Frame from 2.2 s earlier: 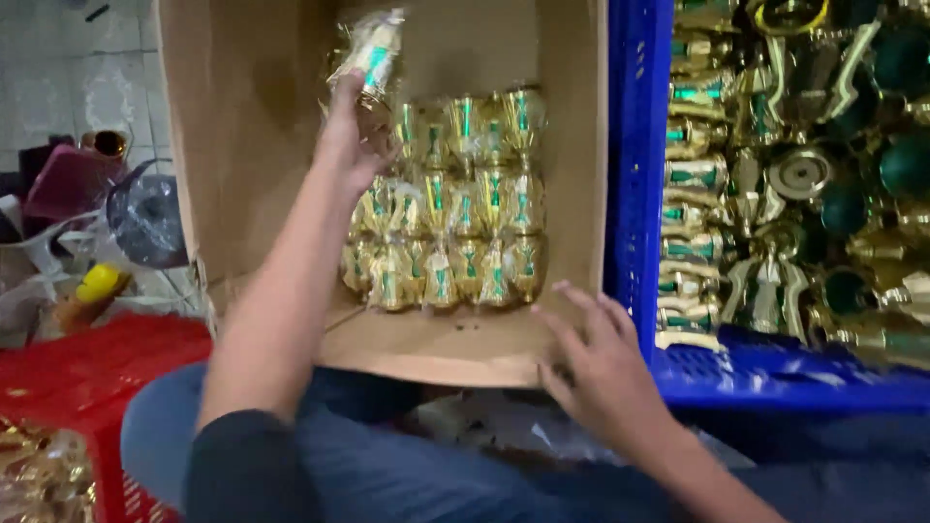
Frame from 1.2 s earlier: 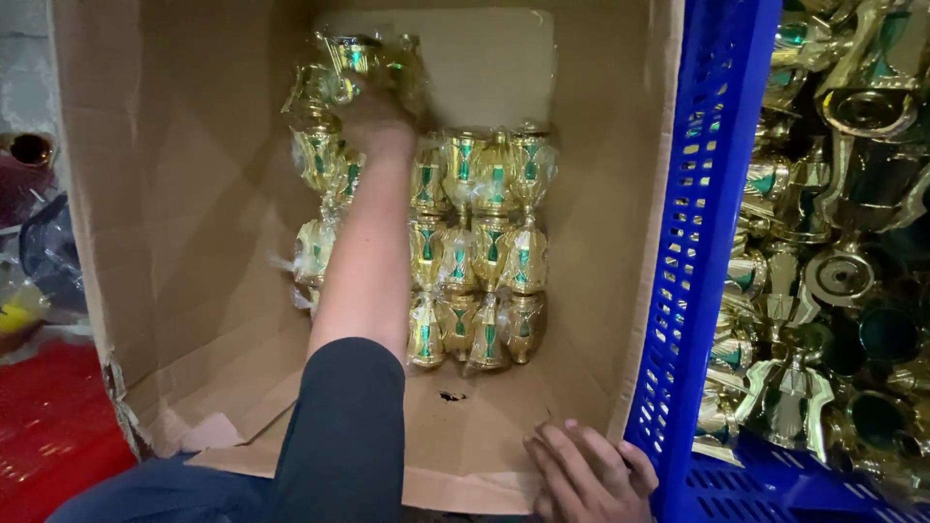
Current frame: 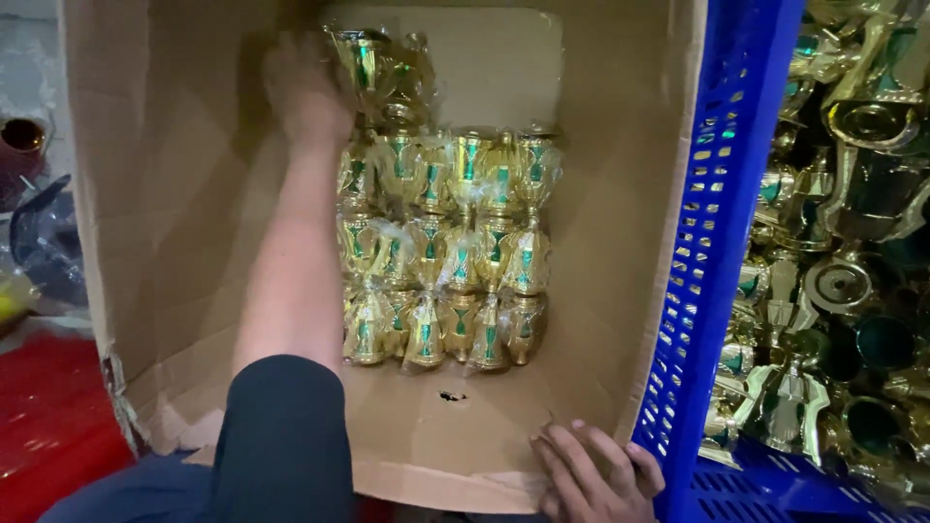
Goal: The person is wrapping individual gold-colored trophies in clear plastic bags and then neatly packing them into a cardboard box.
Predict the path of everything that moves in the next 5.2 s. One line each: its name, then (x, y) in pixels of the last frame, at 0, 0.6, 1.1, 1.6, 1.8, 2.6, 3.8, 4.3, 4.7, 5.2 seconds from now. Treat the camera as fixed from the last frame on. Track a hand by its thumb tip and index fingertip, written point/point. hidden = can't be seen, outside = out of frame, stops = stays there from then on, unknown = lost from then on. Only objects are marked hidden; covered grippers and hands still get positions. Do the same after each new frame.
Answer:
gold and green trophy in clear plastic: (363, 65) (360, 61) (357, 139) stops
gold and green trophy cup: hidden hidden hidden hidden hidden hidden (715, 293) (746, 293) (836, 320) outside
left hand: (330, 71)/(315, 47) (403, 125)/(388, 97) (287, 214)/(284, 191) outside/(472, 479) outside/(526, 467) (490, 485)/(473, 407) (484, 463)/(480, 385) (472, 454)/(466, 387) (483, 446)/(478, 376) outside
right hand: (539, 485)/(537, 434) (549, 468)/(538, 422) (546, 489)/(542, 451) (725, 497)/(695, 476) (756, 477)/(733, 453) (758, 297)/(761, 284) (722, 266)/(758, 262) (734, 277)/(754, 266) (848, 305)/(860, 306) outside

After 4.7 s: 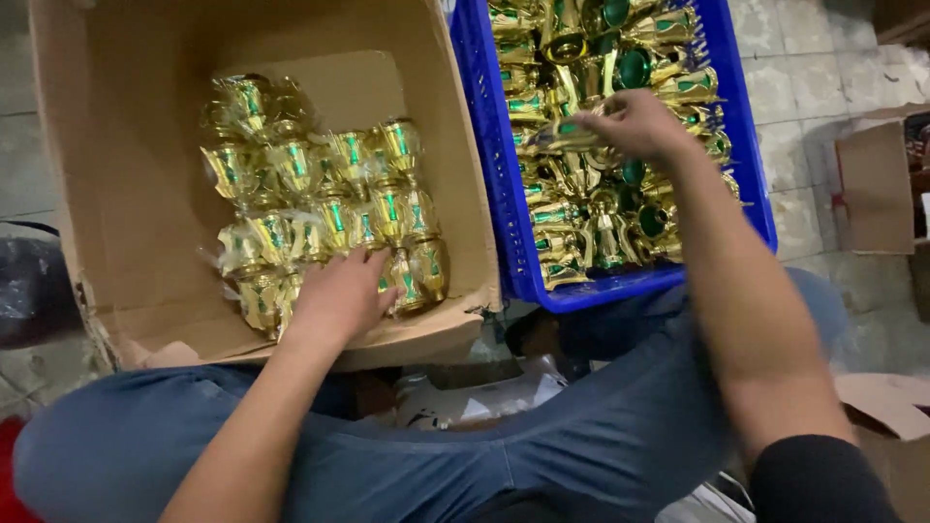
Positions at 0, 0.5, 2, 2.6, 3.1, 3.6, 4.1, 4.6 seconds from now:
gold and green trophy cup: (578, 134) (473, 280) (426, 281) (412, 264) (437, 261) (455, 287) (456, 303) (454, 295)
round gold trophy lid: hidden (534, 269) (488, 290) (471, 270) (506, 268) (551, 348) (550, 358) (553, 255)
left hand: (397, 289)/(381, 247) (407, 289)/(482, 269) (372, 250)/(454, 241) (354, 241)/(428, 223) (376, 228)/(435, 239) (474, 314)/(466, 260) (490, 317)/(476, 277) (491, 334)/(470, 255)
right hand: (578, 121)/(595, 128) (507, 291)/(490, 236) (473, 314)/(492, 267) (524, 214)/(543, 168) (499, 286)/(510, 235) (499, 319)/(476, 320) (500, 331)/(515, 358) (540, 281)/(516, 224)

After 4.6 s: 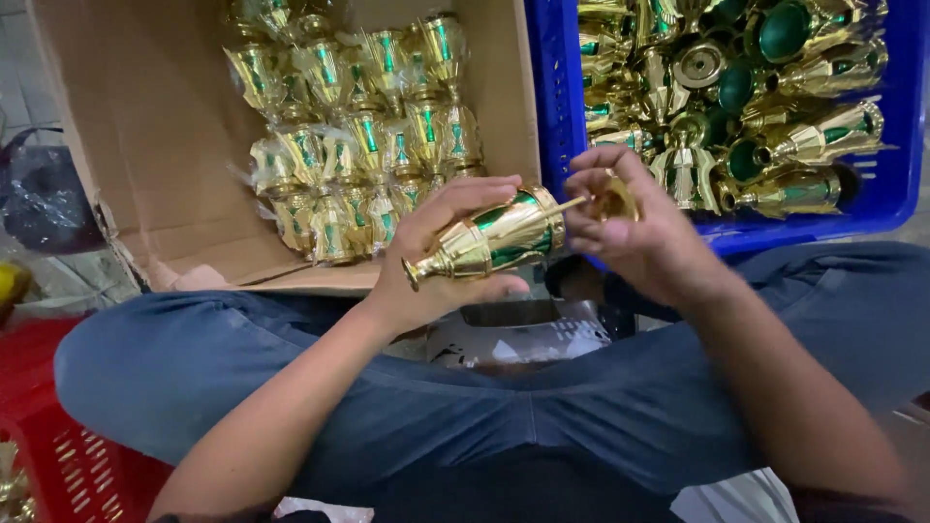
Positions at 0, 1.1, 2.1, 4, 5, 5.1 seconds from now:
gold and green trophy cup: (491, 240) (500, 245) (508, 258) (640, 227) (548, 208) (541, 220)
round gold trophy lid: (616, 200) (580, 269) (567, 234) hidden (563, 147) (555, 165)
clear plastic bag: hidden hidden hidden (132, 507) (426, 104) (445, 110)
left hand: (530, 289)/(514, 193) (533, 289)/(526, 208) (540, 293)/(518, 215) outside/(25, 516) (353, 112)/(340, 93) (376, 125)/(383, 140)
right hand: (597, 232)/(573, 159) (566, 302)/(550, 165) (568, 254)/(521, 191) (665, 244)/(592, 137) (538, 171)/(526, 126) (524, 178)/(511, 127)

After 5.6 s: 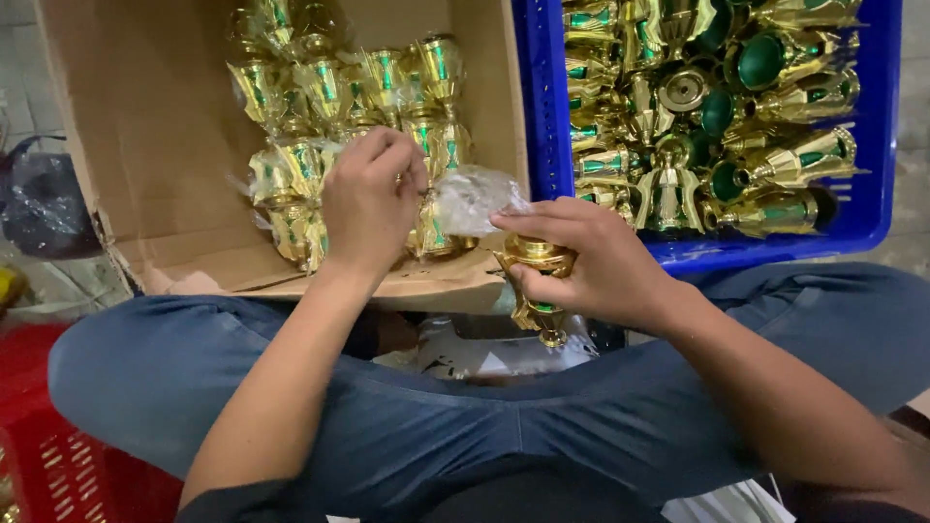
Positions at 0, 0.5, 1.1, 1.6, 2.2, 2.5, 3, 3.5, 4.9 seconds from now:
gold and green trophy cup: (539, 286) (545, 298) (559, 273) (550, 269) (492, 496) (482, 460) (519, 212) (531, 198) (495, 207)
round gold trophy lid: (536, 250) (537, 260) (552, 238) (557, 229) (491, 485) (481, 445) (521, 198) (523, 178) hidden
clear plastic bag: (474, 199) (474, 230) (463, 184) (435, 124) (419, 124) (423, 129) (491, 164) (561, 216) (539, 208)
left hand: (410, 166)/(419, 187) (452, 206)/(450, 207) (409, 155)/(426, 160) (368, 176)/(394, 110) (368, 176)/(390, 90) (374, 174)/(394, 94) (486, 233)/(492, 143) (583, 288)/(627, 255) (542, 247)/(485, 149)
right hand: (517, 269)/(497, 224) (524, 278)/(498, 240) (535, 253)/(525, 220) (538, 238)/(548, 191) (532, 519)/(460, 486) (515, 502)/(449, 452) (516, 247)/(505, 183) (501, 210)/(568, 150) (534, 226)/(532, 197)

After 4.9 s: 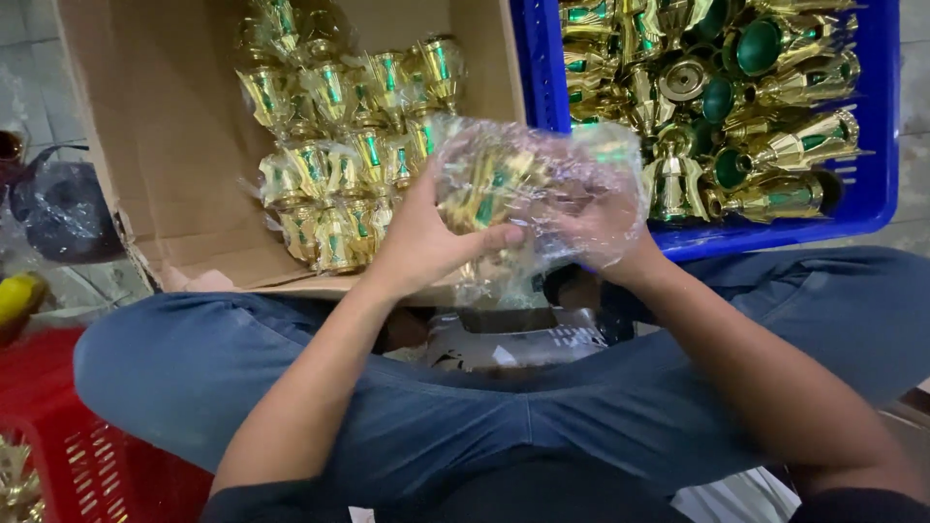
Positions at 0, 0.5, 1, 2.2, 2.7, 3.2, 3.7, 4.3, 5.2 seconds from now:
gold and green trophy cup: (491, 196) (502, 244) (494, 262) (506, 216) (508, 189) (500, 218) (509, 231) (506, 236) (509, 254)
round gold trophy lid: hidden (501, 227) (480, 237) (456, 220) (446, 185) hidden hidden hidden hidden
clear plastic bag: (535, 196) (551, 231) (545, 244) (485, 147) (505, 125) (490, 177) (511, 181) (503, 225) (509, 251)
left hand: (538, 234)/(479, 139) (530, 279)/(507, 184) (519, 265)/(502, 216) (239, 87)/(247, 29) (521, 200)/(488, 122) (482, 207)/(479, 165) (494, 172)/(511, 153) (442, 167)/(464, 189) (527, 246)/(525, 210)
right hand: (530, 213)/(527, 186) (523, 268)/(518, 172) (508, 272)/(489, 198) (546, 215)/(542, 201) (542, 197)/(550, 187) (511, 231)/(523, 224) (569, 176)/(583, 176) (550, 178)/(557, 175) (534, 227)/(482, 210)

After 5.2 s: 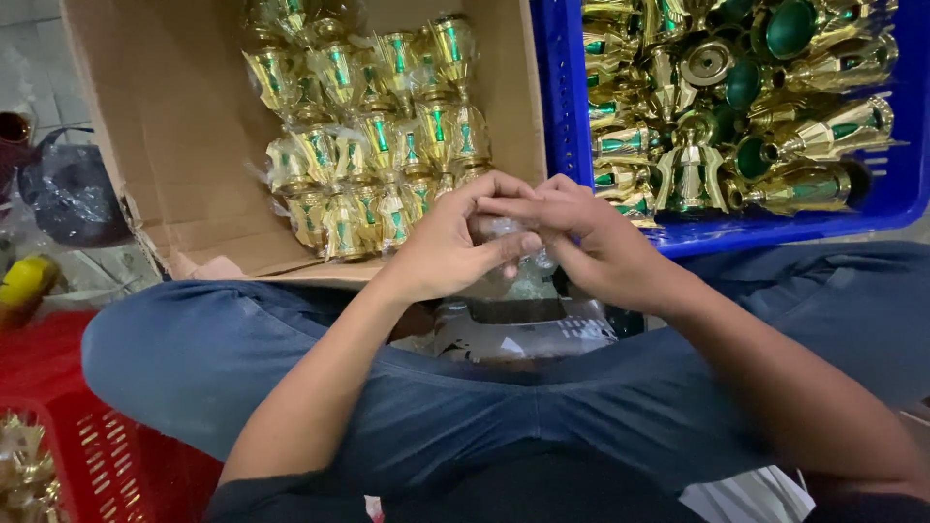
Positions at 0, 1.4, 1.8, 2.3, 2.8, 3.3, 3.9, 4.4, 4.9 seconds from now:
gold and green trophy cup: (516, 247) (509, 236) (514, 236) (526, 248) (524, 195) (503, 214) (564, 183) (570, 181) (510, 251)
clear plastic bag: (516, 244) (506, 219) (514, 222) (526, 235) (521, 192) (503, 209) (564, 180) (579, 173) (510, 248)
left hand: (535, 239)/(532, 201) (503, 194)/(484, 208) (522, 204)/(502, 194) (516, 193)/(502, 193) (469, 163)/(457, 187) (456, 170)/(450, 171) (494, 166)/(483, 169) (514, 190)/(500, 158) (526, 286)/(501, 183)
right hand: (542, 220)/(488, 202) (514, 214)/(505, 177) (531, 198)/(513, 186) (554, 242)/(531, 195) (566, 154)/(582, 163) (484, 293)/(503, 166) (529, 233)/(528, 171) (540, 228)/(541, 179) (514, 236)/(505, 219)

